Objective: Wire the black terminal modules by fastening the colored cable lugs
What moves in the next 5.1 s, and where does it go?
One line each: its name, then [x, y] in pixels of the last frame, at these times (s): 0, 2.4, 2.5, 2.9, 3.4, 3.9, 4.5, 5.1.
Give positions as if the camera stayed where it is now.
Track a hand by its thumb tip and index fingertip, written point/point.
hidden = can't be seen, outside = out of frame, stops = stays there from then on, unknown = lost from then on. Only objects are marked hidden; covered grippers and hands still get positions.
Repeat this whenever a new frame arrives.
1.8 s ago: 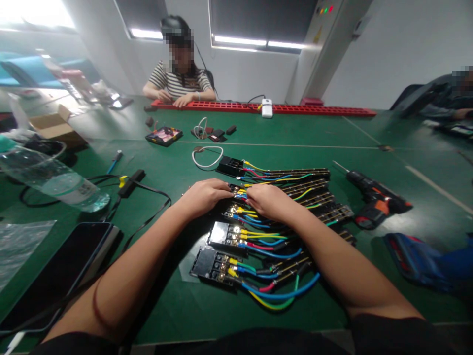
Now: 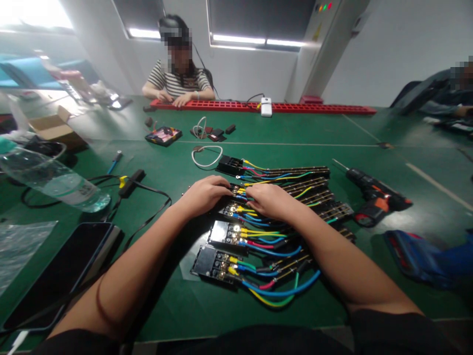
blue cordless drill: [443, 264] hidden [472, 206] [385, 215] [351, 209] [334, 213] [332, 212] [335, 218]

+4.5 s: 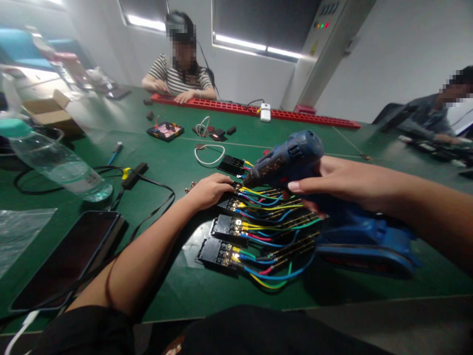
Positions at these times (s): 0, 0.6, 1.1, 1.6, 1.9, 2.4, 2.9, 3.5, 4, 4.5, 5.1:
blue cordless drill: [330, 200] [332, 204] [331, 204] [323, 193] [321, 189] [315, 189] stops
left hand: [228, 188]/[235, 193] [228, 188]/[235, 193] [227, 188]/[235, 192] [224, 189]/[234, 192] [227, 187]/[233, 182] [227, 188]/[230, 182] stops
right hand: [283, 195]/[296, 191] [284, 198]/[300, 194] [286, 201]/[301, 199] [278, 177]/[286, 194] [274, 176]/[285, 193] [267, 177]/[269, 190] [270, 173]/[273, 187] [268, 175]/[274, 189] [268, 178]/[276, 188] stops

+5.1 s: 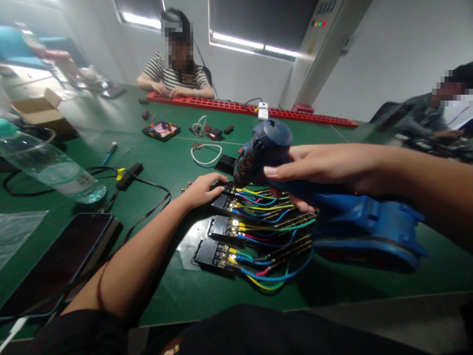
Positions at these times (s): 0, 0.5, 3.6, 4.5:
blue cordless drill: [313, 189] [314, 191] [419, 208] [419, 208]
left hand: [223, 188]/[226, 183] [223, 188]/[226, 183] [239, 200]/[244, 184] [237, 200]/[242, 184]

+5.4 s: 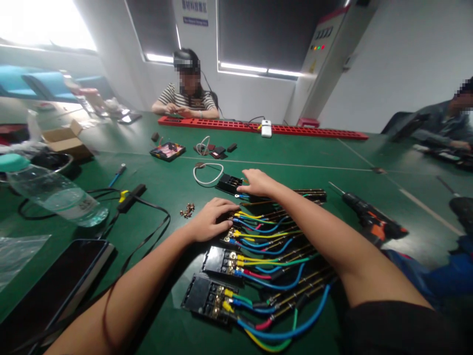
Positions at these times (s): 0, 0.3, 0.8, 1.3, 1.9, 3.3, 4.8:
black terminal module: [230, 184] [228, 185] [226, 194] [228, 195] [228, 195] [225, 194] [230, 196]
colored cable bundle with brass strips: [297, 195] [297, 195] [297, 195] [286, 195] stops
left hand: [233, 223]/[241, 208] [233, 222]/[241, 208] [220, 199]/[223, 190] [220, 200]/[225, 193] [220, 200]/[225, 193] [195, 203]/[194, 204] [233, 186]/[232, 188]
right hand: [238, 189]/[243, 179] [229, 187]/[232, 181] [238, 188]/[234, 176] [252, 191]/[251, 187] [251, 191]/[249, 188] [253, 190]/[249, 189] [250, 195]/[246, 197]

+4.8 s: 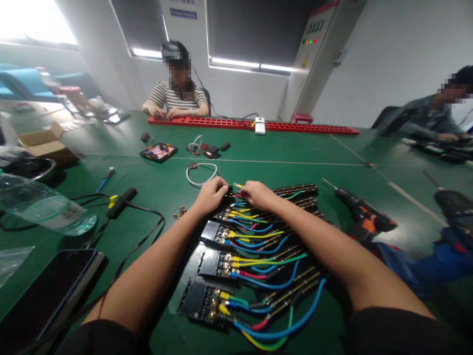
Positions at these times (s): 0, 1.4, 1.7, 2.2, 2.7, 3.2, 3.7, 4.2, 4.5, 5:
left hand: [227, 187]/[226, 189] [228, 188]/[228, 191] [229, 189]/[229, 192] [235, 190]/[234, 191] [234, 192]/[236, 188] [235, 192]/[238, 188] [235, 196]/[236, 194] stops

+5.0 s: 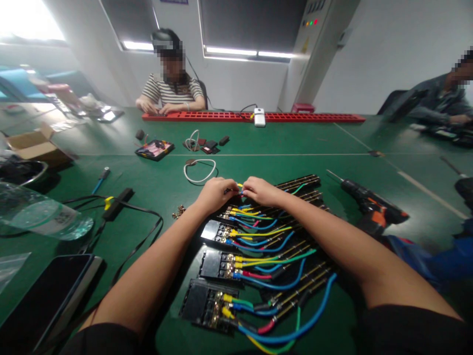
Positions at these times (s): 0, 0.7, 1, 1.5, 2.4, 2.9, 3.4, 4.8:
left hand: [236, 192]/[238, 191] [235, 191]/[238, 190] [232, 194]/[233, 186] [229, 197]/[233, 187] [228, 197]/[237, 192] [227, 197]/[237, 190] [226, 197]/[235, 190] [221, 195]/[231, 187]

